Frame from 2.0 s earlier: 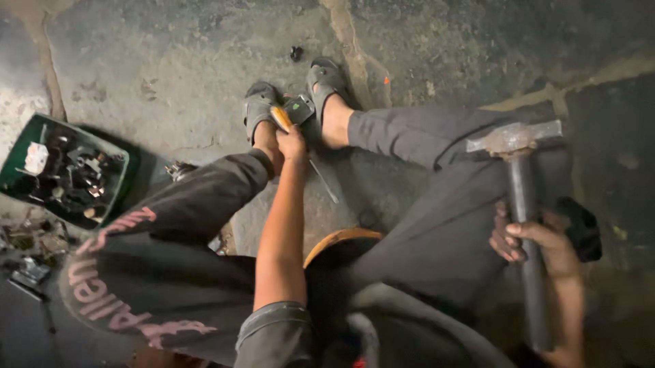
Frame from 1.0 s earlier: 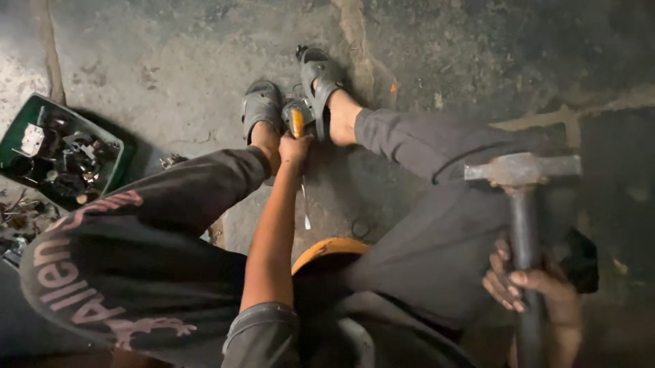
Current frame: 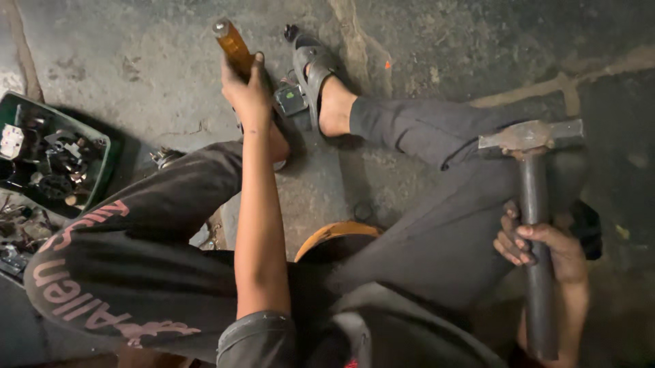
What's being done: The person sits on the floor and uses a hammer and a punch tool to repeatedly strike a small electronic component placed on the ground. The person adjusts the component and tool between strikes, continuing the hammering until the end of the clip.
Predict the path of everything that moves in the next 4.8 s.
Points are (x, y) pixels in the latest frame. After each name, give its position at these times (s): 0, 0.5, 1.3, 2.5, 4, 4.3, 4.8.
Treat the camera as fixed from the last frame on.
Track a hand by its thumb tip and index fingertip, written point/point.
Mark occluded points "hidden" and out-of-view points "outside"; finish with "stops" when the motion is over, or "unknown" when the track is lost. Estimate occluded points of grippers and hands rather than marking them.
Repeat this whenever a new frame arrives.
metal hammer with dark handle: (534, 194) (531, 186) (530, 161) (508, 172) (375, 102) (378, 119) (378, 117)
screwdriver with amber handle: (246, 66) (260, 75) (294, 60) (287, 71) (285, 65) (280, 69) (276, 129)
left hand: (258, 57)/(236, 48) (274, 68)/(255, 59) (307, 63)/(272, 42) (305, 68)/(285, 63) (303, 70)/(292, 58) (298, 72)/(287, 63) (285, 107)/(278, 113)
right hand: (526, 230)/(512, 217) (522, 222)/(507, 209) (514, 191)/(501, 184) (487, 209)/(489, 202) (348, 142)/(364, 136) (358, 153)/(374, 150) (355, 147)/(369, 145)

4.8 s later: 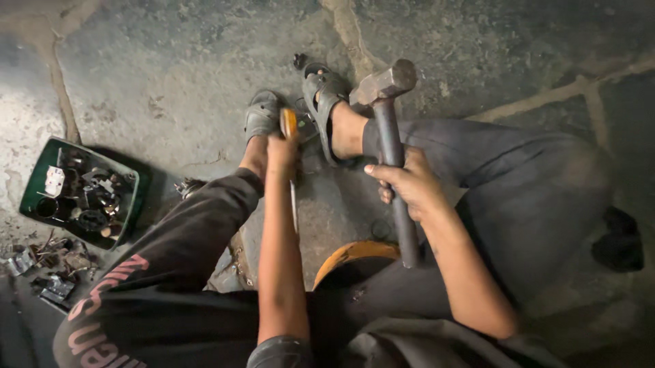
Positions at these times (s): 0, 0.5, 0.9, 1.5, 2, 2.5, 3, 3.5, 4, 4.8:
metal hammer with dark handle: (390, 138) (393, 143) (387, 142) (375, 153) (373, 147) (376, 149) (365, 153) (364, 152) (361, 156) (372, 95)
screwdriver with amber handle: (291, 151) (291, 163) (305, 167) (318, 161) (307, 159) (263, 84) (270, 85) (277, 79) (265, 95) (302, 87)
left hand: (299, 130)/(293, 136) (297, 139)/(288, 134) (307, 139)/(304, 138) (311, 131)/(316, 129) (310, 129)/(309, 134) (277, 69)/(266, 73) (284, 66)/(263, 69) (292, 73)/(275, 65) (278, 77)/(248, 74) (313, 73)/(302, 70)
right hand: (369, 169)/(383, 167) (371, 170)/(385, 170) (367, 172)/(382, 171) (357, 183)/(373, 181) (354, 179)/(371, 178) (356, 180)/(372, 181) (345, 187)/(363, 186) (345, 185)/(363, 184) (342, 188)/(359, 190) (363, 139)/(376, 123)

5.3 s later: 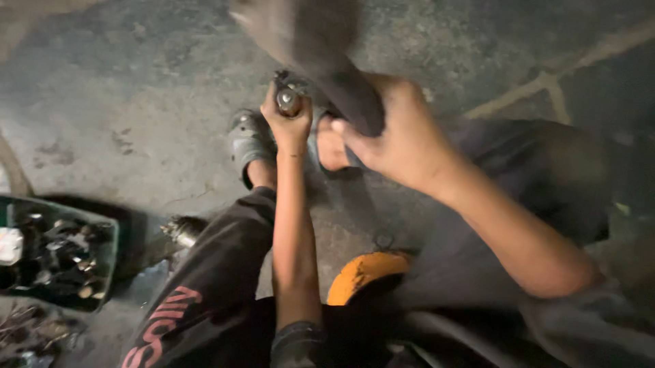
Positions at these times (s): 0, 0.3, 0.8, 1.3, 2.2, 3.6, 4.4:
metal hammer with dark handle: (338, 80) (338, 123) (378, 131) (367, 137) (402, 48) (350, 126) (406, 166)
screwdriver with amber handle: (290, 104) (287, 122) (258, 118) (273, 118) (308, 112) hidden (262, 123)
left hand: (310, 99)/(293, 85) (297, 116)/(279, 103) (273, 102)/(258, 100) (287, 106)/(270, 96) (323, 106)/(303, 89) (321, 111)/(304, 89) (280, 106)/(267, 112)
right hand: (344, 134)/(344, 114) (367, 164)/(374, 153) (382, 180)/(388, 171) (376, 188)/(382, 179) (377, 119)/(406, 94) (362, 155)/(377, 135) (405, 213)/(412, 204)

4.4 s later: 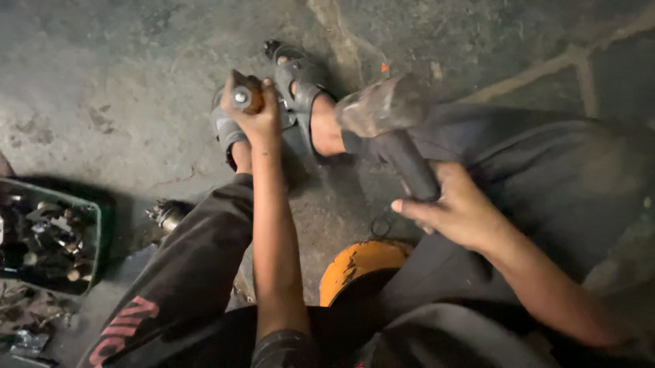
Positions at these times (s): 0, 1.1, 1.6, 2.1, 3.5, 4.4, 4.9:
metal hammer with dark handle: (401, 153) (332, 117) (317, 114) (361, 122) (374, 141) (351, 85) (330, 83)
screwdriver with amber handle: (249, 100) (275, 79) (283, 95) (289, 109) (267, 90) (314, 79) (299, 75)
left hand: (268, 81)/(254, 87) (297, 67)/(283, 51) (323, 73)/(303, 63) (297, 94)/(288, 94) (280, 77)/(263, 74) (327, 77)/(307, 54) (314, 66)/(294, 50)
right hand: (397, 206)/(406, 196) (348, 151)/(356, 130) (332, 153)/(340, 129) (364, 166)/(374, 141) (374, 191)/(391, 186) (335, 123)/(356, 109) (334, 134)/(353, 118)

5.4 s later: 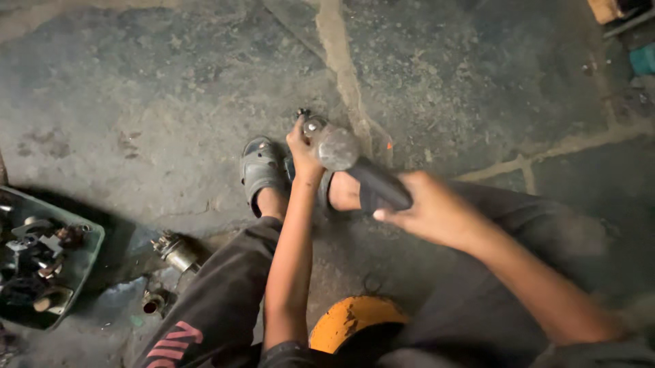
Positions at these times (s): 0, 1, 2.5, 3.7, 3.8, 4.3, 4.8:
metal hammer with dark handle: (368, 176) (415, 235) (441, 144) (409, 152) (402, 155) (369, 166) (357, 166)
screwdriver with amber handle: (312, 131) (284, 142) (322, 146) (317, 144) (317, 145) (309, 150) (302, 156)
left hand: (330, 129)/(315, 119) (301, 134)/(289, 133) (337, 146)/(322, 126) (330, 141)/(319, 128) (333, 146)/(322, 126) (334, 149)/(319, 125) (318, 147)/(309, 136)
right hand: (377, 213)/(387, 201) (397, 265)/(409, 263) (400, 178)/(413, 148) (401, 186)/(405, 162) (395, 184)/(396, 163) (374, 201)/(384, 188) (355, 207)/(366, 200)

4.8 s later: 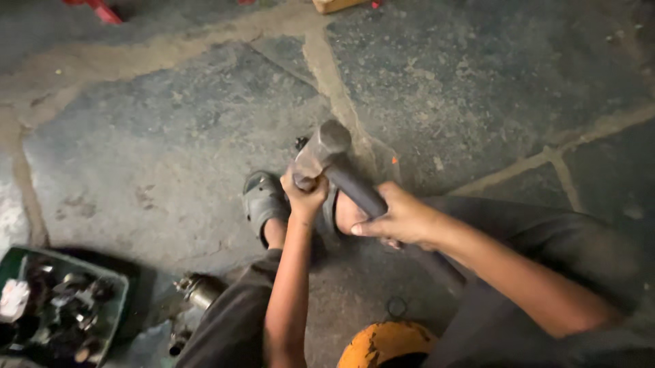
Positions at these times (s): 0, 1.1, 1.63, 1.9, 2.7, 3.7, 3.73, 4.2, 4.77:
metal hammer with dark handle: (353, 186) (308, 294) (289, 279) (261, 275) outside outside outside outside (271, 341)
screwdriver with amber handle: (305, 182) (320, 263) (320, 243) (385, 168) (327, 141) (344, 145) (341, 143) (307, 154) (292, 151)
left hand: (320, 170)/(309, 161) (296, 263)/(309, 242) (280, 257)/(266, 247) (265, 270)/(240, 252) outside outside/(273, 344) outside/(275, 343) outside/(283, 354) (279, 326)/(271, 311)
right hand: (357, 228)/(369, 219) (341, 340)/(344, 300) (327, 261)/(337, 242) (383, 201)/(386, 199) (301, 139)/(315, 142) (323, 138)/(333, 137) (320, 138)/(331, 138) (288, 149)/(298, 155) (269, 145)/(284, 150)

